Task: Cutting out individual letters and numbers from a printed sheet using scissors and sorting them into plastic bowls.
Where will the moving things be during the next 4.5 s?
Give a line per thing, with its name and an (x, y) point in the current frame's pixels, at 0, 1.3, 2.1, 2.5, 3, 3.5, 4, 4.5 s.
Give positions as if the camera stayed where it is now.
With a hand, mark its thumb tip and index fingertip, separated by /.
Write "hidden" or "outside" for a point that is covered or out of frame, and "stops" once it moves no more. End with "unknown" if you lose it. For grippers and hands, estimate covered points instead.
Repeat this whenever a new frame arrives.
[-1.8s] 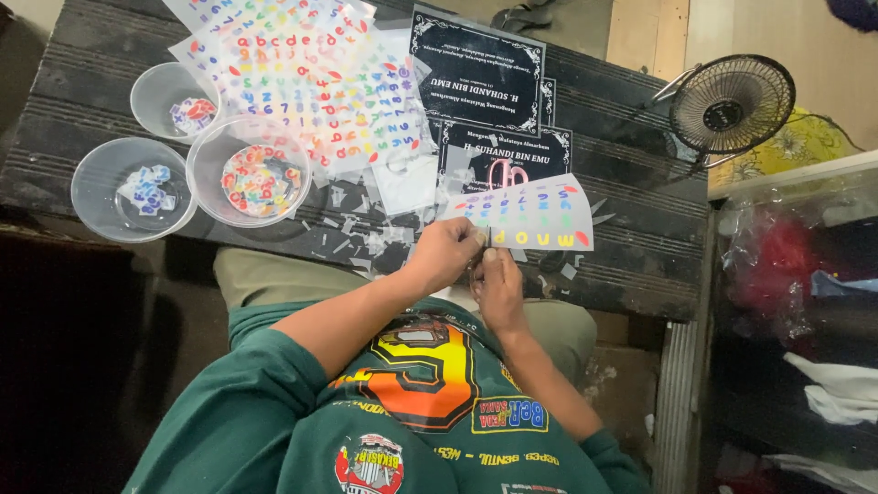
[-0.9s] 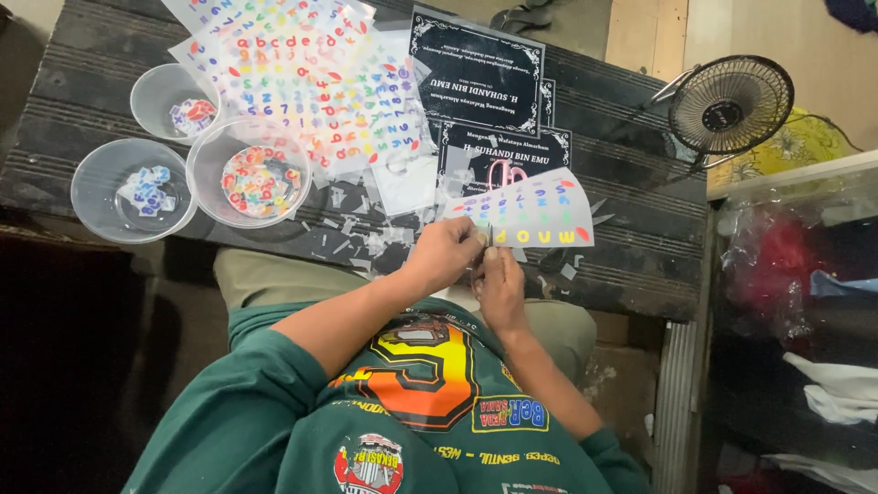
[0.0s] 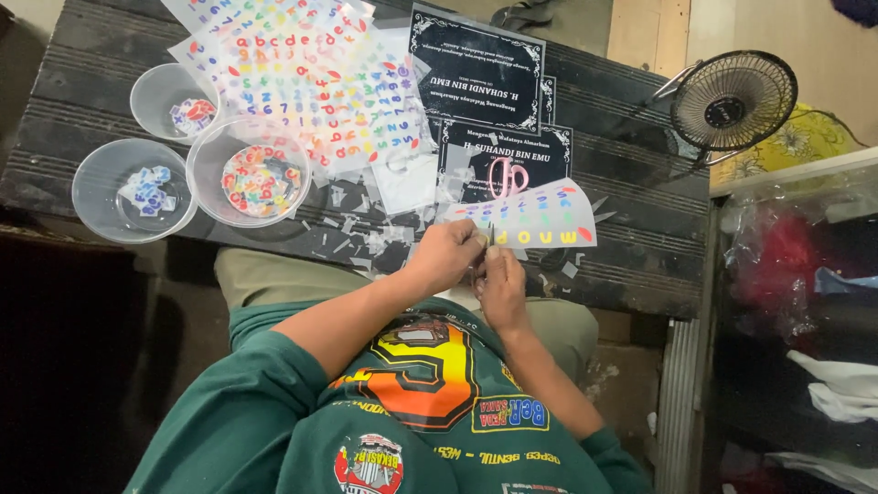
sheet printed with colorful letters and numbers: (523, 218) (528, 232) (510, 237) (473, 217) stops

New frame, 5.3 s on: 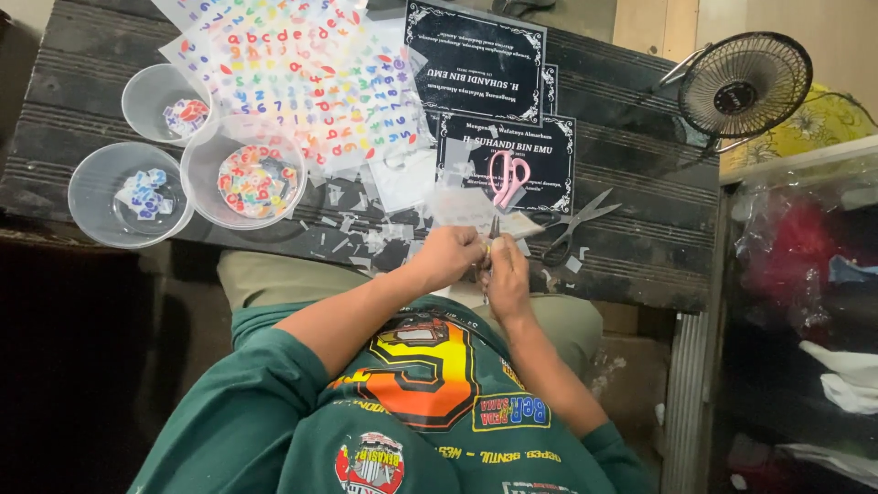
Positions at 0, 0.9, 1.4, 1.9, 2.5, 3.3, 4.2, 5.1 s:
small metal snip scissors: (491, 244) (495, 255) (494, 258) (493, 259) (509, 241) (491, 250) (482, 260) (488, 250)
small yellow letter cutout: hidden (466, 223) (464, 223) (460, 224) (478, 243) (459, 221) (470, 224) (484, 233)
left hand: (481, 248)/(473, 260) (460, 226)/(461, 226) (463, 228)/(461, 220) (461, 228)/(460, 219) (474, 237)/(477, 234) (460, 222)/(458, 224) (469, 226)/(469, 223) (477, 235)/(479, 225)
right hand: (500, 235)/(480, 260) (510, 242)/(486, 239) (505, 246)/(483, 239) (511, 244)/(482, 242) (487, 251)/(495, 227) (496, 247)/(476, 243) (490, 255)/(465, 255) (499, 247)/(480, 273)

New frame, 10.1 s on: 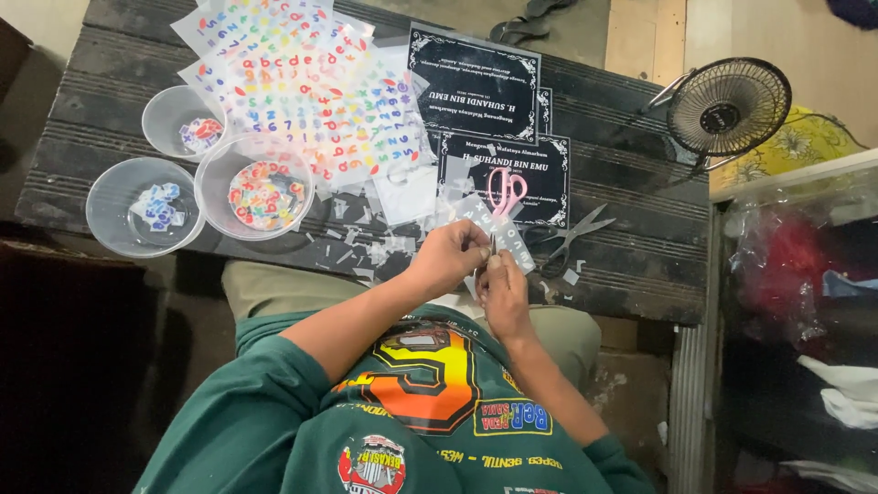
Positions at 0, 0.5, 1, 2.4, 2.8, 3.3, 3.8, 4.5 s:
right hand: (496, 253)/(484, 280) (497, 253)/(484, 279) (498, 253)/(486, 278) (497, 252)/(493, 250) (488, 257)/(488, 249) (511, 255)/(485, 261) (497, 257)/(474, 270) (500, 257)/(482, 278)

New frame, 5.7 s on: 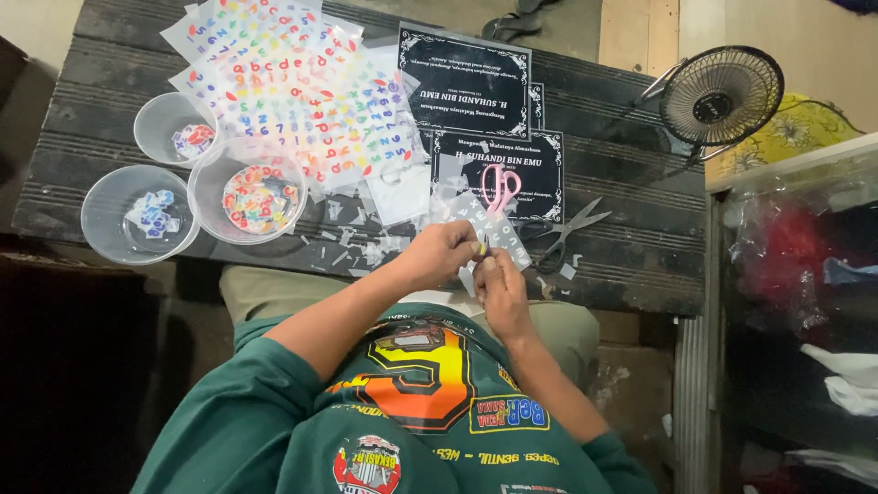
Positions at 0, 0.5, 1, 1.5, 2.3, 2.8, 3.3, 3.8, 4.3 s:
small metal snip scissors: (487, 254) (485, 255) (486, 254) (485, 254) (508, 250) (515, 251) (505, 253) (514, 253) (486, 267)
small yellow letter cutout: (481, 247) (479, 250) (481, 250) (480, 249) (476, 256) (482, 256) (474, 264) (481, 258) (472, 244)
left hand: (472, 246)/(473, 254) (474, 244)/(468, 248) (476, 244)/(469, 246) (473, 240)/(472, 241) (469, 254)/(469, 259) (482, 268)/(482, 266) (473, 265)/(469, 270) (484, 266)/(478, 271) (469, 243)/(468, 252)
right hand: (492, 255)/(473, 270) (491, 259)/(471, 267) (490, 259)/(472, 269) (487, 259)/(469, 268) (482, 254)/(486, 246) (489, 247)/(496, 245) (481, 255)/(487, 251) (489, 250)/(496, 246) (495, 259)/(474, 255)

